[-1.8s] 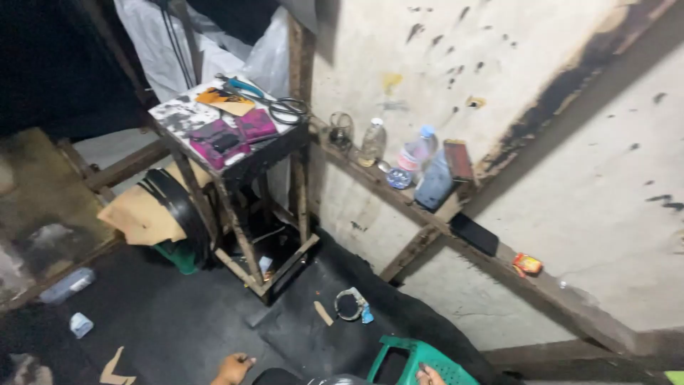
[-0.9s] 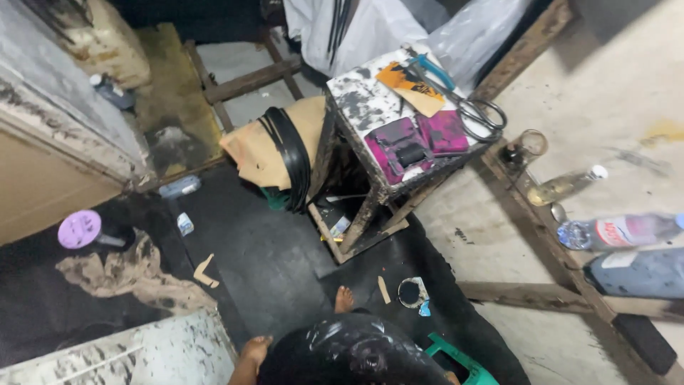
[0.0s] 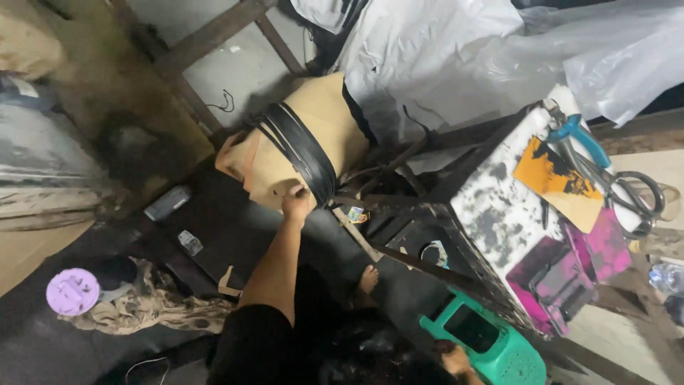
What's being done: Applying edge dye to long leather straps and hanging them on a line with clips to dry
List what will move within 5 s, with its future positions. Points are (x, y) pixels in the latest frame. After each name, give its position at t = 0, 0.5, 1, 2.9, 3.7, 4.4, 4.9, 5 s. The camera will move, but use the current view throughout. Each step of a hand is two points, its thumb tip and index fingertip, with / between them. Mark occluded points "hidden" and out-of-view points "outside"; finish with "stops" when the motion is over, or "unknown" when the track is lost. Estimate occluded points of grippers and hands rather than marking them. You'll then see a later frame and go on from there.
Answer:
long black leather strap: hidden (294, 155) (297, 151) (436, 298) outside (645, 336) (667, 361) (672, 365)
left hand: (306, 188)/(304, 185) (309, 158)/(303, 162) (309, 154)/(297, 157) (437, 263)/(470, 231) outside outside outside outside

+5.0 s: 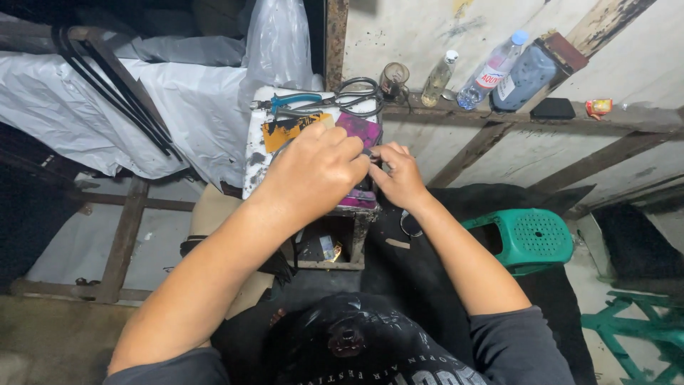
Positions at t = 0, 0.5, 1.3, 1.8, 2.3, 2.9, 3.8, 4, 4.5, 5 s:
long black leather strap: (369, 157) (355, 157) (300, 154) (297, 161) (313, 167) (336, 170) (380, 175) (384, 176) (377, 170) (321, 168)
left hand: (363, 156)/(353, 167) (341, 142)/(334, 156) (276, 144)/(273, 151) (272, 158)/(275, 158) (290, 167)/(293, 166) (316, 169)/(319, 170) (359, 175)/(360, 174) (361, 175)/(363, 174) (367, 173)/(368, 170) (293, 168)/(297, 163)
right hand: (367, 164)/(371, 161) (365, 167)/(366, 161) (358, 171)/(356, 162) (356, 171)/(357, 171) (370, 173)/(371, 172) (396, 175)/(397, 177) (435, 185)/(436, 185) (439, 187)/(438, 186) (391, 175)/(388, 173) (384, 176)/(378, 170)

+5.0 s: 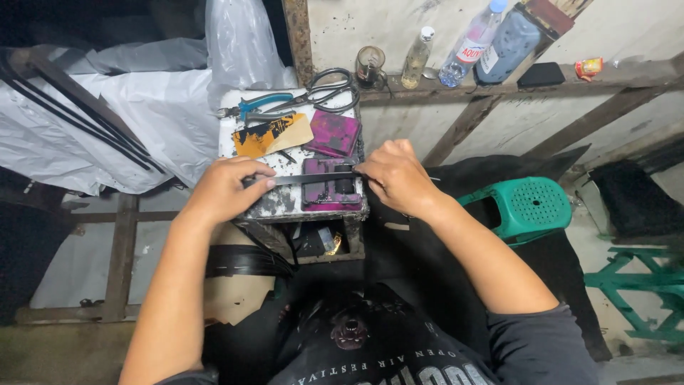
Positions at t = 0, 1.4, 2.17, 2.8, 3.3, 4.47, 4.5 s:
long black leather strap: (299, 179) (319, 177) (358, 176) (376, 180) (354, 182) (304, 177) (304, 177)
left hand: (269, 183)/(273, 177) (289, 177)/(291, 179) (334, 176)/(334, 176) (353, 176)/(353, 176) (336, 178)/(340, 176) (260, 179)/(262, 179) (261, 179)/(263, 179)
right hand: (368, 178)/(360, 172) (386, 180)/(381, 177) (429, 182)/(423, 178) (436, 180)/(429, 182) (384, 178)/(378, 179) (370, 182)/(361, 174) (371, 182)/(362, 174)

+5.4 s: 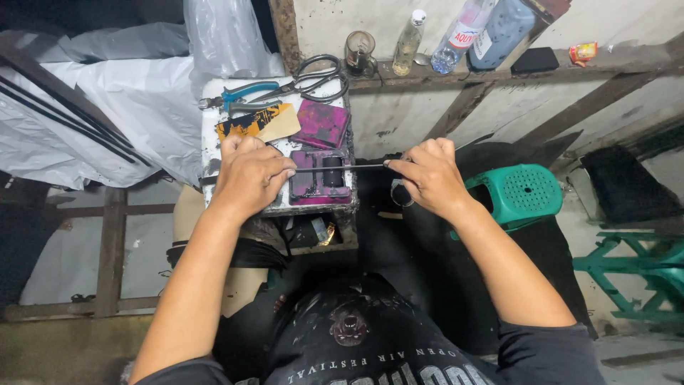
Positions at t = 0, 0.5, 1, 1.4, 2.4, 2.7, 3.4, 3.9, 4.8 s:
long black leather strap: (326, 168) (358, 167) (371, 168) (374, 170) (292, 170) (285, 168) (303, 167) (331, 165) (372, 165)
left hand: (292, 170)/(292, 170) (318, 170)/(320, 169) (332, 172)/(333, 168) (344, 172)/(343, 168) (236, 180)/(239, 174) (232, 175)/(233, 175) (248, 173)/(252, 172) (276, 168)/(278, 169) (323, 168)/(323, 168)
right hand: (401, 170)/(393, 167) (426, 172)/(418, 169) (442, 170)/(433, 168) (432, 168)/(422, 169) (367, 166)/(359, 160) (360, 167)/(348, 161) (374, 166)/(366, 164) (399, 167)/(391, 165) (443, 166)/(432, 167)

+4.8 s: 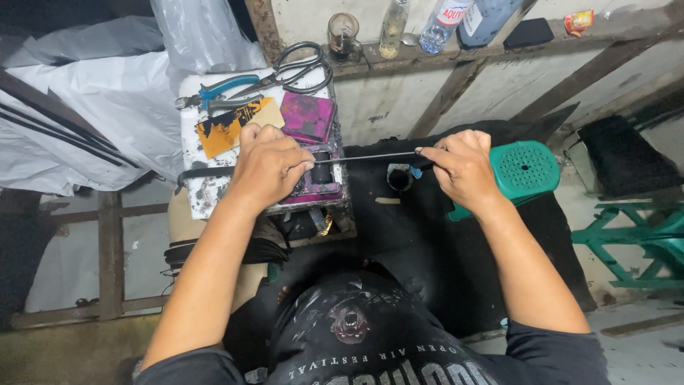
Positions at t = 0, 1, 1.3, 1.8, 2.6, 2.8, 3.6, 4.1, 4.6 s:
long black leather strap: (361, 157) (363, 165) (339, 164) (282, 164) (286, 165) (296, 164) (344, 158) (364, 156) (375, 165)
left hand: (310, 164)/(310, 164) (337, 166)/(336, 163) (305, 167)/(312, 162) (221, 177)/(222, 173) (228, 176)/(229, 174) (237, 173)/(239, 173) (288, 166)/(288, 167) (311, 163)/(313, 163) (324, 166)/(323, 165)
right hand: (435, 154)/(423, 155) (396, 160)/(389, 157) (376, 159)/(372, 160) (358, 157)/(348, 154) (360, 157)/(352, 156) (370, 157)/(361, 155) (416, 152)/(405, 152) (435, 150)/(424, 150) (437, 156)/(435, 159)

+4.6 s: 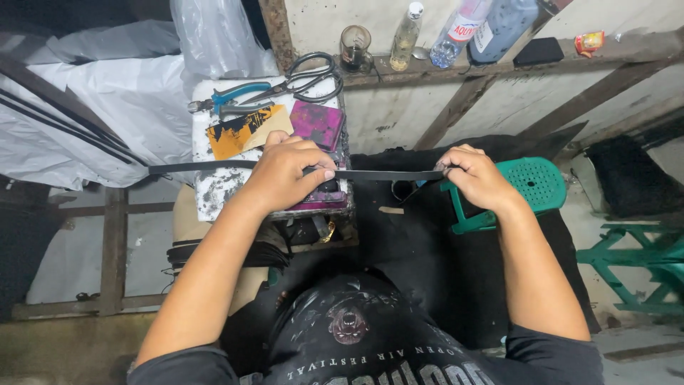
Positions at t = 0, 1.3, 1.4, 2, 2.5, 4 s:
long black leather strap: (383, 174) (297, 167) (293, 167) (286, 170) (304, 169) (375, 163)
left hand: (332, 174)/(331, 172) (233, 174)/(234, 171) (232, 173)/(231, 171) (225, 177)/(229, 178) (247, 175)/(250, 175) (318, 168)/(318, 168)
right hand: (444, 168)/(441, 171) (367, 162)/(359, 162) (363, 163)/(354, 161) (355, 167)/(345, 164) (375, 166)/(367, 163) (436, 161)/(428, 159)

